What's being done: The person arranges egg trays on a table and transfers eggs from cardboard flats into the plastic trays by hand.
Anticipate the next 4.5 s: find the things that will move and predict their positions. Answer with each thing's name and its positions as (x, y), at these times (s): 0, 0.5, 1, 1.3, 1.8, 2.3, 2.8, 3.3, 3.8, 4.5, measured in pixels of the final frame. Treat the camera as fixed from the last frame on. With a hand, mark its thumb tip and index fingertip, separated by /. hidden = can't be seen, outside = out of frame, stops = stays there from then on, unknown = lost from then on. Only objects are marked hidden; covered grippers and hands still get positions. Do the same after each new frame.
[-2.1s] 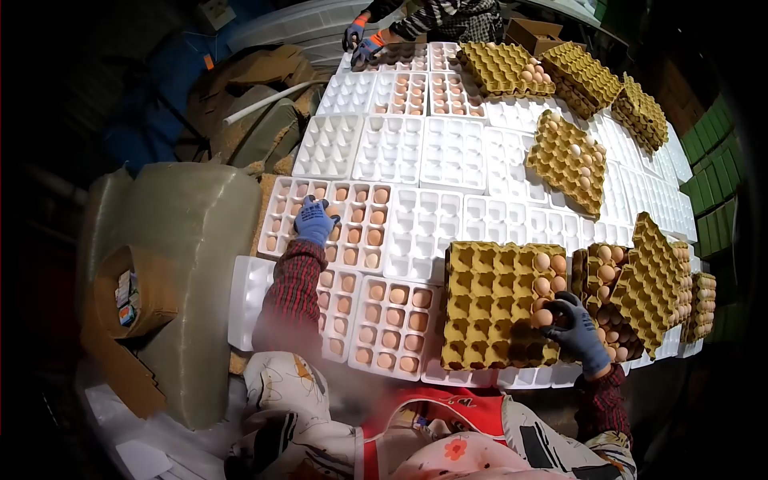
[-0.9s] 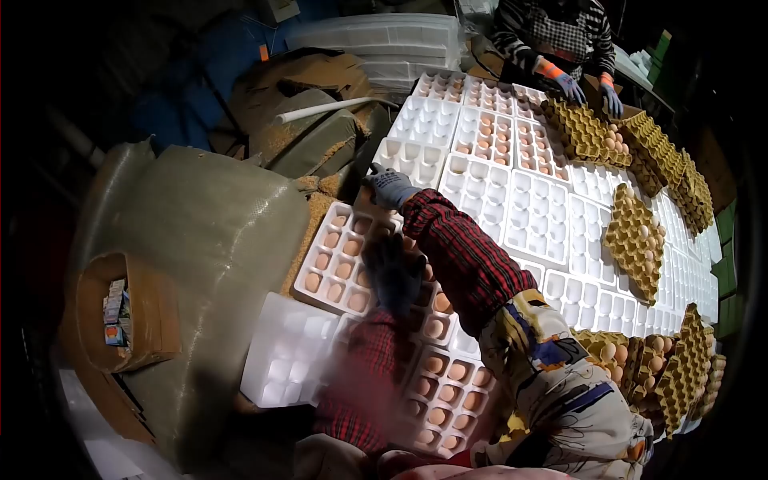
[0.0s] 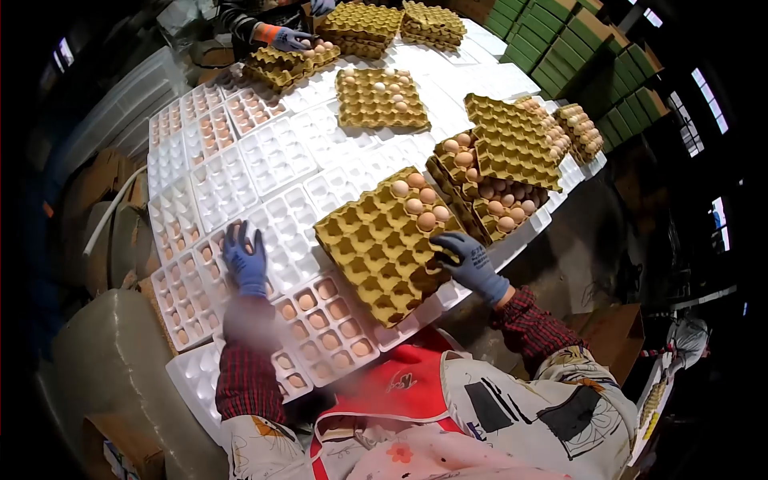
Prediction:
yellow cardboard egg flat: (386, 245) (386, 245) (386, 245) (386, 245) (386, 245) (386, 245) (386, 245) (390, 234) (439, 220) (495, 147)
stack of empty cardboard egg flats: (514, 142) (514, 142) (514, 142) (514, 142) (514, 142) (514, 142) (514, 142) (514, 142) (514, 142) (504, 160)
brown egg: (440, 214) (465, 183) (443, 160) (418, 176) (418, 156) (293, 185) hidden hidden hidden hidden
brown egg: (400, 188) (400, 188) (399, 187) (390, 186) (355, 172) hidden hidden hidden hidden hidden
left hand: (263, 234)/(249, 225) (438, 230)/(428, 219) (418, 209)/(409, 198) (405, 189)/(397, 173) (353, 178)/(335, 173) (206, 200)/(196, 193) (207, 201)/(198, 197) (324, 269)/(310, 254) (411, 311)/(384, 280) (440, 314)/(422, 307)
right hand: (432, 261)/(427, 242) (462, 186)/(454, 178) (442, 168)/(434, 159) (430, 179)/(418, 172) (424, 166)/(416, 153) (305, 191)/(289, 177) (228, 195)/(213, 181) (424, 214)/(423, 188) (512, 193)/(506, 180) (511, 112)/(500, 102)

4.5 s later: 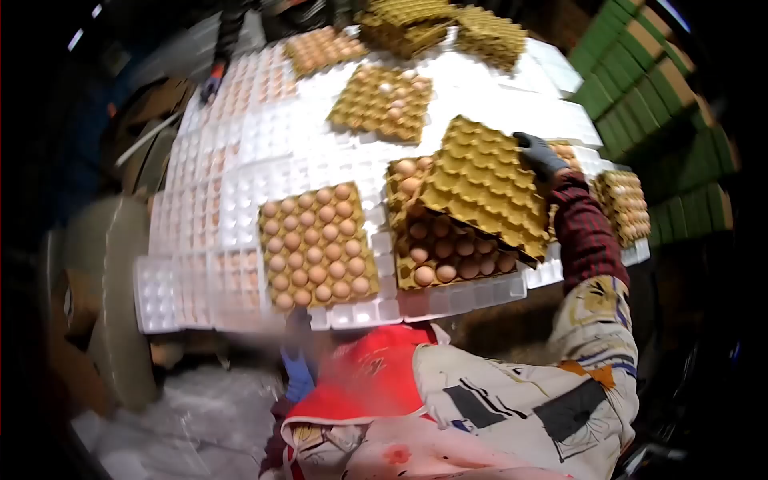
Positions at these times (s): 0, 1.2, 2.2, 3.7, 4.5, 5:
yellow cardboard egg flat: (490, 186) (523, 190) (533, 184) stops
stack of empty cardboard egg flats: (487, 204) (517, 199) (531, 189) stops
brown egg: (360, 286) (360, 286) (348, 265) hidden hidden hidden
brown egg: hidden hidden hidden hidden (272, 295) (265, 276)
brown egg: hidden hidden hidden hidden (305, 270) (297, 245)
left hand: (301, 325)/(294, 310) (329, 305)/(327, 292) (285, 287)/(294, 265) (219, 184)/(216, 175) (270, 301)/(268, 281) (261, 281)/(260, 259)
right hand: (520, 150)/(513, 136) (501, 178)/(504, 150) (352, 267)/(347, 252) (238, 202)/(236, 185) (299, 280)/(301, 265) (291, 265)/(290, 240)

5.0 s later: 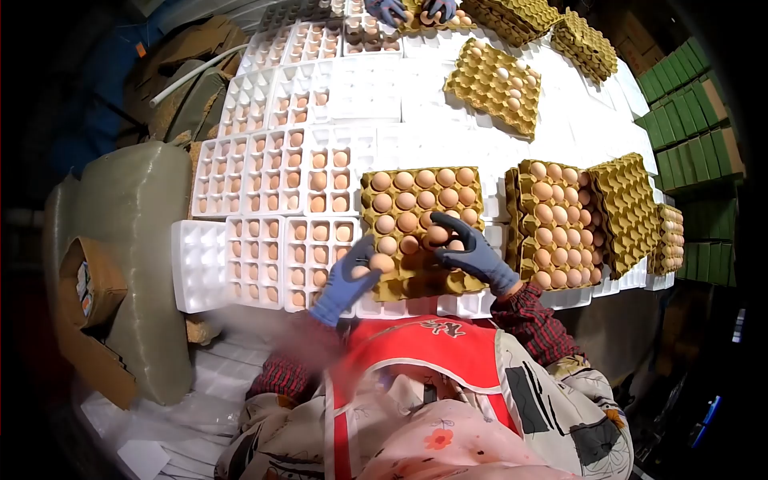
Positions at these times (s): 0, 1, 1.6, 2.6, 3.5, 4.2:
brown egg: hidden hidden hidden (433, 229) hidden (372, 91)
brown egg: hidden hidden hidden (483, 247) hidden (418, 133)
left hand: (379, 270)/(374, 241) (336, 139)/(332, 125) (325, 112)/(322, 100) (439, 244)/(439, 226) (426, 221)/(426, 212) (374, 96)/(371, 85)
right hand: (430, 258)/(427, 228) (369, 156)/(367, 148) (341, 104)/(338, 94) (486, 248)/(484, 238) (455, 221)/(449, 206) (424, 142)/(422, 124)

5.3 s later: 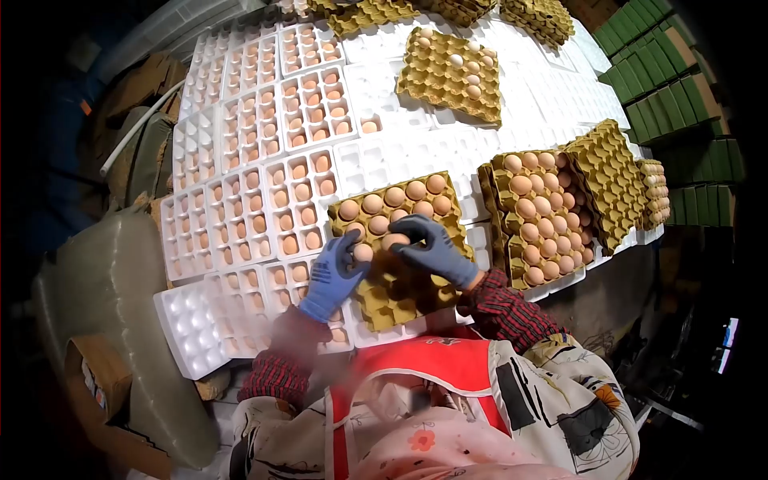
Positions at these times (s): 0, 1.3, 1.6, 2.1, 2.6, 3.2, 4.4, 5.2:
yellow cardboard egg flat: (402, 250) (402, 250) (402, 250) (402, 250) (402, 250) (402, 250) (404, 247) (608, 150)
brown egg: (362, 252) (359, 170) hidden hidden hidden hidden hidden hidden
brown egg: (395, 242) (384, 169) hidden hidden hidden hidden hidden hidden
brown egg: hidden (354, 231) (354, 231) (354, 231) (351, 208) (418, 187) hidden hidden
left hand: (362, 261)/(355, 238) (368, 184)/(357, 167) (361, 155)/(359, 146) (375, 193)/(369, 176) (349, 214)/(345, 198) (414, 200)/(412, 172) (398, 91)/(383, 76) (382, 267)/(364, 236)
right hand: (402, 244)/(394, 228) (385, 172)/(395, 163) (385, 144)/(386, 134) (428, 220)/(419, 210) (445, 214)/(439, 194) (439, 186)/(438, 177) (446, 237)/(457, 207) (640, 213)/(646, 207)

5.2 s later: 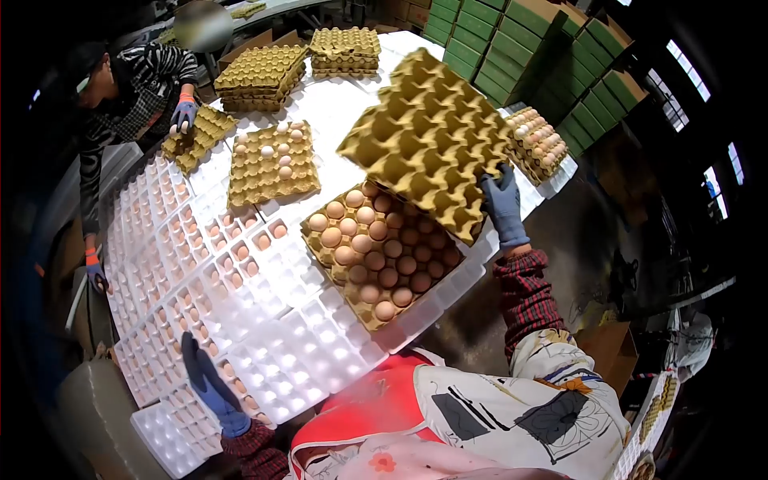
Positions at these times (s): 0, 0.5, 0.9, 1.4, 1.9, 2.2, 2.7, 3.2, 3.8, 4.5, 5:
yellow cardboard egg flat: (427, 142) (446, 175) (443, 169) stops
brown egg: hidden (388, 308) (387, 309) (372, 290) (335, 331) (315, 354) hidden hidden hidden hidden hidden
brown egg: hidden hidden hidden (393, 267) (374, 258) (363, 253) hidden hidden hidden hidden hidden
brown egg: hidden hidden hidden hidden hidden hidden hidden hidden (329, 240) (319, 220) (308, 339)
brown egg: hidden hidden hidden hidden hidden hidden hidden hidden (409, 263) (378, 229) (349, 268)
left hand: (201, 354)/(189, 337) (402, 330)/(383, 310) (388, 314)/(367, 297) (375, 298)/(358, 280) (360, 274)/(353, 267) (323, 359)/(307, 356) (284, 402)/(272, 398) (279, 354)/(260, 346) (348, 238)/(339, 227) (337, 247)/(323, 230) (314, 342)/(294, 337)
right hand: (479, 179)/(492, 167) (490, 198)/(504, 168) (416, 294)/(405, 280) (403, 273)/(390, 255) (382, 255)/(376, 252) (373, 266)/(358, 249) (299, 394)/(280, 389) (361, 339)/(344, 321) (424, 267)/(413, 255) (400, 249)/(392, 242) (360, 282)/(345, 261)

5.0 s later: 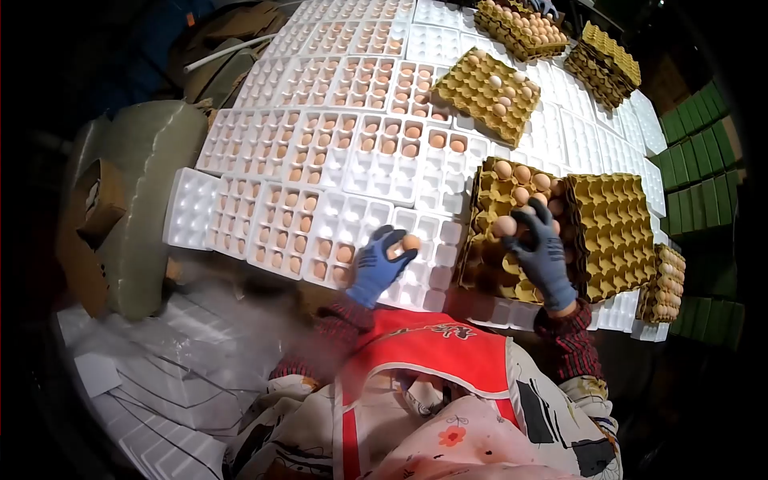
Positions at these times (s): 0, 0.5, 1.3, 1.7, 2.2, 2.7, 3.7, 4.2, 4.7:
stack of empty cardboard egg flats: hidden hidden hidden hidden hidden hidden hidden (617, 237) (679, 296)
yellow cardboard egg flat: (611, 234) (611, 234) (611, 234) (611, 234) (611, 234) (611, 234) (611, 234) (612, 229) (680, 294)
brown egg: hidden hidden hidden hidden (501, 152) (373, 187) hidden hidden hidden
brown egg: hidden hidden (553, 212) (546, 184) (549, 157) (534, 164) hidden hidden hidden
left hand: (412, 251)/(400, 231) (332, 215)/(330, 203) (529, 205)/(530, 190) (527, 177)/(529, 163) (509, 170)/(507, 155) (383, 194)/(371, 175) (352, 156)/(345, 141) (543, 242)/(547, 214) (551, 307)/(552, 290)
right hand: (502, 245)/(508, 219) (349, 213)/(345, 191) (555, 223)/(555, 207) (540, 207)/(541, 194) (544, 181)/(544, 166) (534, 167)/(534, 163) (552, 232)/(582, 220) (618, 286)/(614, 280) (671, 298)/(662, 295)

